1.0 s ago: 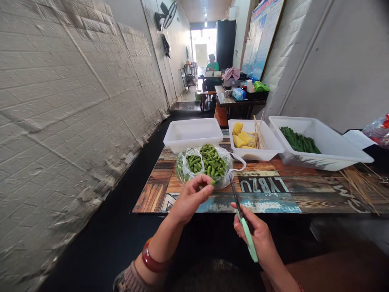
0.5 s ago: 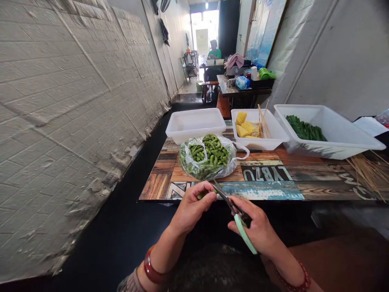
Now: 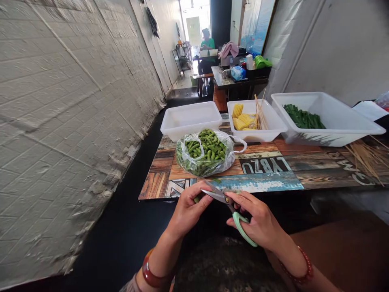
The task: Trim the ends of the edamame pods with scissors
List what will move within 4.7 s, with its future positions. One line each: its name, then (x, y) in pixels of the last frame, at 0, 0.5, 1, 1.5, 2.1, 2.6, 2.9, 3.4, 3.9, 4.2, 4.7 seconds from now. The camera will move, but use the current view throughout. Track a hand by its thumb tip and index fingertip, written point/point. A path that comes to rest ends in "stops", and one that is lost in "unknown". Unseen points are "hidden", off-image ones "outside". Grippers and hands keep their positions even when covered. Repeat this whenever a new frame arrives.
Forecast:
scissors with mint green handles: (232, 208) (231, 207) (233, 206) (227, 208) (229, 214) (254, 202) (254, 203) (248, 207) (238, 210) (236, 211) (244, 209)
green edamame pod: (198, 199) (203, 194) (210, 188) (199, 195) (204, 197) hidden hidden hidden hidden hidden hidden
green edamame pod: (217, 181) (217, 181) (217, 181) (217, 181) (217, 181) (220, 179) (221, 182) (224, 188) (211, 192) (210, 194) (215, 195)
left hand: (214, 196)/(215, 198) (217, 192)/(216, 196) (210, 187)/(210, 186) (213, 192)/(210, 191) (218, 197)/(214, 197) (222, 182)/(221, 181) (220, 182)/(223, 181) (230, 184)/(228, 189) (228, 189)/(224, 190) (225, 190)/(223, 194) (218, 191)/(215, 195)
right hand: (230, 218)/(225, 195) (228, 215)/(224, 196) (228, 213)/(225, 196) (226, 220)/(222, 196) (224, 224)/(224, 203) (247, 206)/(244, 191) (247, 207)/(244, 193) (243, 213)/(239, 195) (234, 219)/(230, 197) (233, 220)/(230, 201) (237, 215)/(233, 198)

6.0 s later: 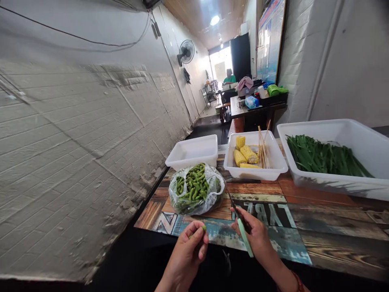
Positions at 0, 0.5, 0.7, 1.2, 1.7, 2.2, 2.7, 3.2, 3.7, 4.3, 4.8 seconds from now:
scissors with mint green handles: (239, 221) (239, 218) (242, 217) (243, 222) (245, 215) (247, 216) (237, 214) (205, 232) (196, 242) (229, 191) (207, 143)
green edamame pod: (204, 229) (208, 256) (215, 251) (228, 234) (214, 204) (218, 195) (218, 195) (183, 216) (175, 228) hidden hidden
left hand: (205, 227)/(203, 232) (211, 252)/(213, 249) (218, 250)/(217, 251) (232, 231)/(227, 235) (218, 204)/(216, 208) (220, 192)/(220, 198) (219, 193)/(220, 199) (191, 212)/(193, 217) (181, 223)/(184, 230) (176, 163)/(177, 161) (177, 168)/(178, 170)
right hand: (233, 224)/(232, 209) (232, 222)/(229, 209) (236, 223)/(232, 208) (236, 224)/(235, 208) (238, 219)/(237, 206) (238, 219)/(239, 208) (231, 219)/(233, 203) (204, 243)/(202, 218) (194, 251)/(192, 228) (220, 196)/(226, 186) (204, 148)/(209, 141)

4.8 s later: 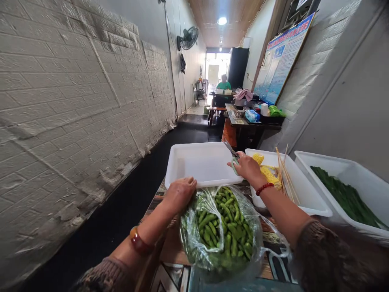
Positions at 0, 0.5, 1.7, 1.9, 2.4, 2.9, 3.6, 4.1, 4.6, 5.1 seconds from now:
scissors with mint green handles: (235, 157) (242, 154) (242, 158) (239, 161) (236, 161) (252, 174) (272, 226) (283, 238) outside outside
clear plastic bag of edamame: (221, 230) (221, 230) (221, 230) (221, 230) (221, 230) (221, 230) (229, 241) (224, 239) (229, 252) (225, 249)
shallow white plastic tub: (204, 165) (201, 168) (200, 169) (199, 171) (197, 172) (203, 172) stops
left hand: (193, 187)/(192, 188) (191, 201)/(192, 201) (189, 203)/(188, 207) (188, 200)/(185, 204) (190, 191)/(188, 193) (204, 185)/(205, 174) (199, 231)/(209, 225) (180, 228)/(185, 221) outside/(218, 262) outside
right hand: (231, 163)/(237, 155) (238, 162)/(242, 152) (238, 167)/(243, 156) (237, 171)/(240, 159) (235, 172)/(238, 161) (240, 185)/(246, 168) (269, 240)/(270, 218) (276, 247)/(281, 225) outside/(275, 267) outside/(264, 278)

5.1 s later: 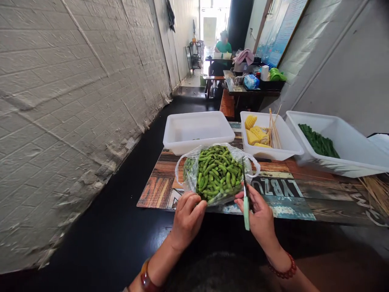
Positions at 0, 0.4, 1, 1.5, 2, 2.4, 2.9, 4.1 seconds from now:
scissors with mint green handles: (246, 195) (243, 192) (262, 192) (239, 199) (250, 199) (252, 210) (248, 228) (242, 240)
clear plastic bag of edamame: (216, 174) (216, 172) (221, 168) stops
green edamame pod: hidden hidden hidden hidden hidden (219, 185) (225, 204) (214, 225)
left hand: (201, 206)/(208, 205) (206, 197)/(209, 206) (213, 207)/(220, 197) (215, 200)/(217, 203) (215, 198)/(217, 192) (221, 189)/(223, 187) (227, 208)/(229, 207) (229, 224)/(229, 231)
right hand: (237, 201)/(242, 185) (235, 198)/(243, 183) (252, 198)/(257, 185) (231, 205)/(235, 187) (242, 205)/(243, 190) (247, 216)/(247, 199) (243, 240)/(238, 215) (240, 257)/(234, 225)

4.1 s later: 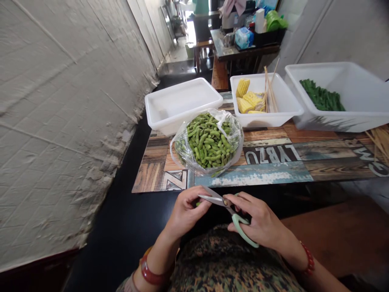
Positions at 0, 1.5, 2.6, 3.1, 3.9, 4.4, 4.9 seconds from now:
scissors with mint green handles: (232, 210) (227, 212) (227, 210) (242, 201) (240, 202) (228, 207) (233, 206)
green edamame pod: (199, 202) (202, 195) (207, 196) hidden hidden hidden hidden
green edamame pod: hidden hidden hidden hidden (208, 179) (207, 184) (204, 187)
left hand: (213, 199)/(215, 205) (211, 198)/(207, 195) (211, 198)/(207, 197) (213, 176)/(217, 178) (208, 183)/(207, 182) (212, 190)/(211, 192) (210, 190)/(211, 187)
right hand: (230, 225)/(223, 198) (225, 221)/(221, 197) (224, 218)/(221, 198) (233, 210)/(231, 190) (232, 209)/(230, 190) (225, 216)/(220, 197) (228, 214)/(224, 195)

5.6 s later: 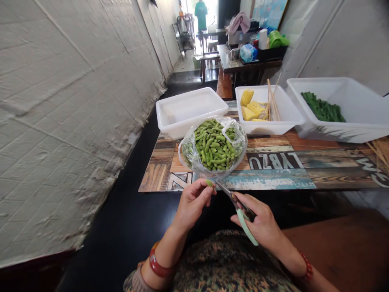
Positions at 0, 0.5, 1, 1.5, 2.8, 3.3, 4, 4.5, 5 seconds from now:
scissors with mint green handles: (237, 206) (236, 207) (237, 209) (236, 209) (210, 207) (206, 205) (210, 203) (209, 200) (204, 200)
green edamame pod: (210, 184) (204, 196) hidden hidden hidden hidden hidden hidden hidden
green edamame pod: hidden hidden hidden hidden (184, 188) (189, 192) (181, 199) (178, 197) (175, 197)
left hand: (212, 187)/(215, 188) (217, 192)/(220, 197) (218, 196)/(222, 202) (217, 198)/(223, 202) (181, 189)/(178, 189) (188, 192)/(189, 185) (191, 190)/(195, 194) (188, 190)/(192, 194) (186, 190)/(192, 194)
right hand: (233, 215)/(230, 194) (235, 216)/(231, 195) (236, 219)/(231, 196) (236, 220)/(229, 198) (206, 218)/(203, 197) (203, 215)/(199, 195) (208, 214)/(203, 191) (208, 213)/(203, 188) (203, 213)/(197, 188)

